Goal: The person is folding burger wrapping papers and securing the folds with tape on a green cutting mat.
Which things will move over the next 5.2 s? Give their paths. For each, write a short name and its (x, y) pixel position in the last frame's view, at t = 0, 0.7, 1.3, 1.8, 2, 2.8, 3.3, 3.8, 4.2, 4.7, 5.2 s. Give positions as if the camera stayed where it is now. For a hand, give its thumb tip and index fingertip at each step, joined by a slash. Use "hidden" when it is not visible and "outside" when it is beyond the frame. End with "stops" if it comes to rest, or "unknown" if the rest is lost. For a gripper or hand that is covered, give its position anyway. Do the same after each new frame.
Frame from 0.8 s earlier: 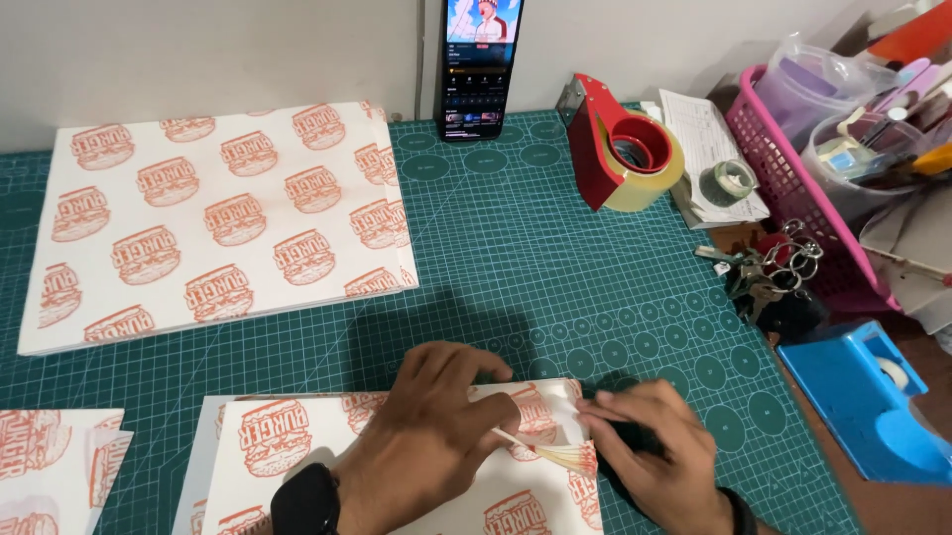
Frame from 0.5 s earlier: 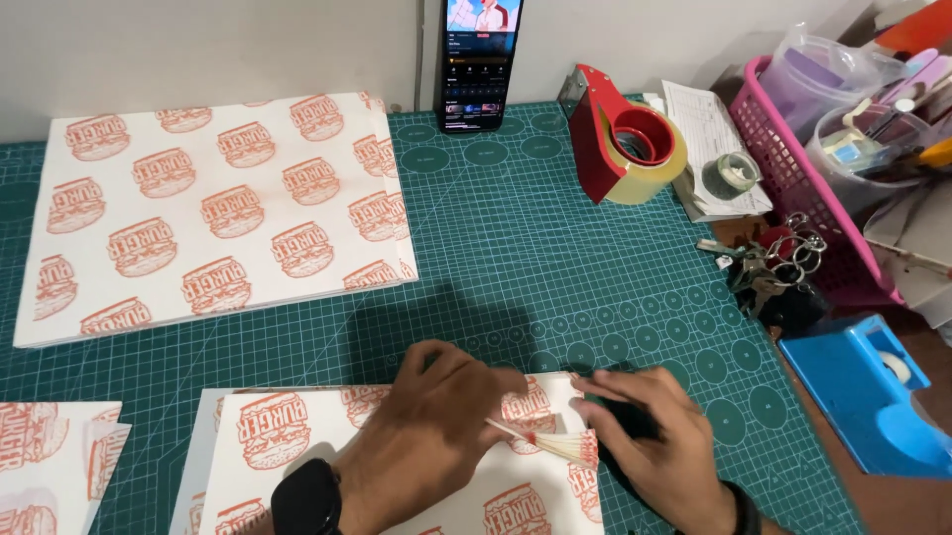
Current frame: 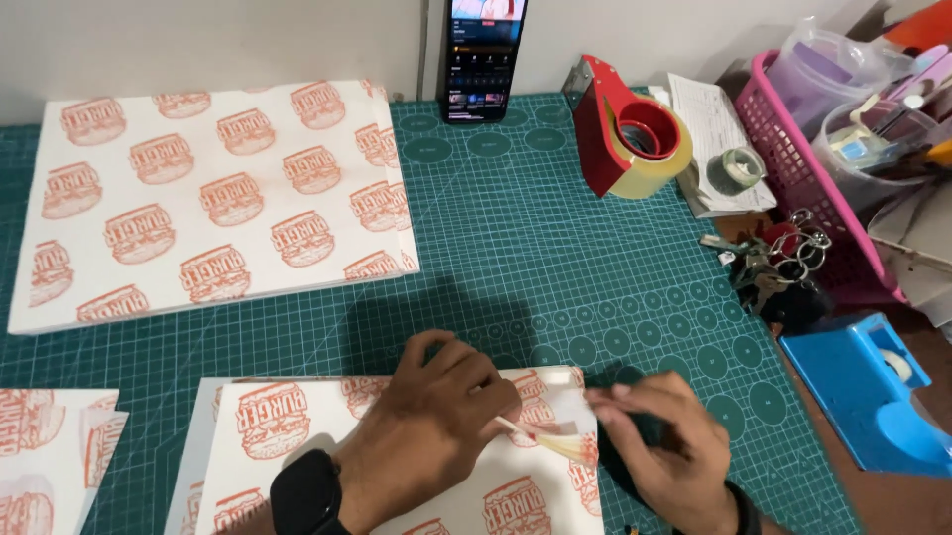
left hand: (508, 412)/(505, 411) (508, 416)/(504, 415) (507, 421)/(508, 415) (505, 415)/(509, 412) (506, 424)/(512, 407) (507, 414)/(513, 410) (510, 419)/(523, 399) (504, 418)/(508, 414) (504, 415)/(510, 417) (507, 417)/(514, 410) (506, 419)/(516, 401)
right hand: (595, 413)/(611, 389) (588, 405)/(597, 373) (597, 412)/(612, 381) (586, 416)/(606, 393) (587, 409)/(606, 378) (576, 406)/(590, 375) (587, 406)/(603, 373) (590, 418)/(606, 395) (578, 407)/(592, 371) stops

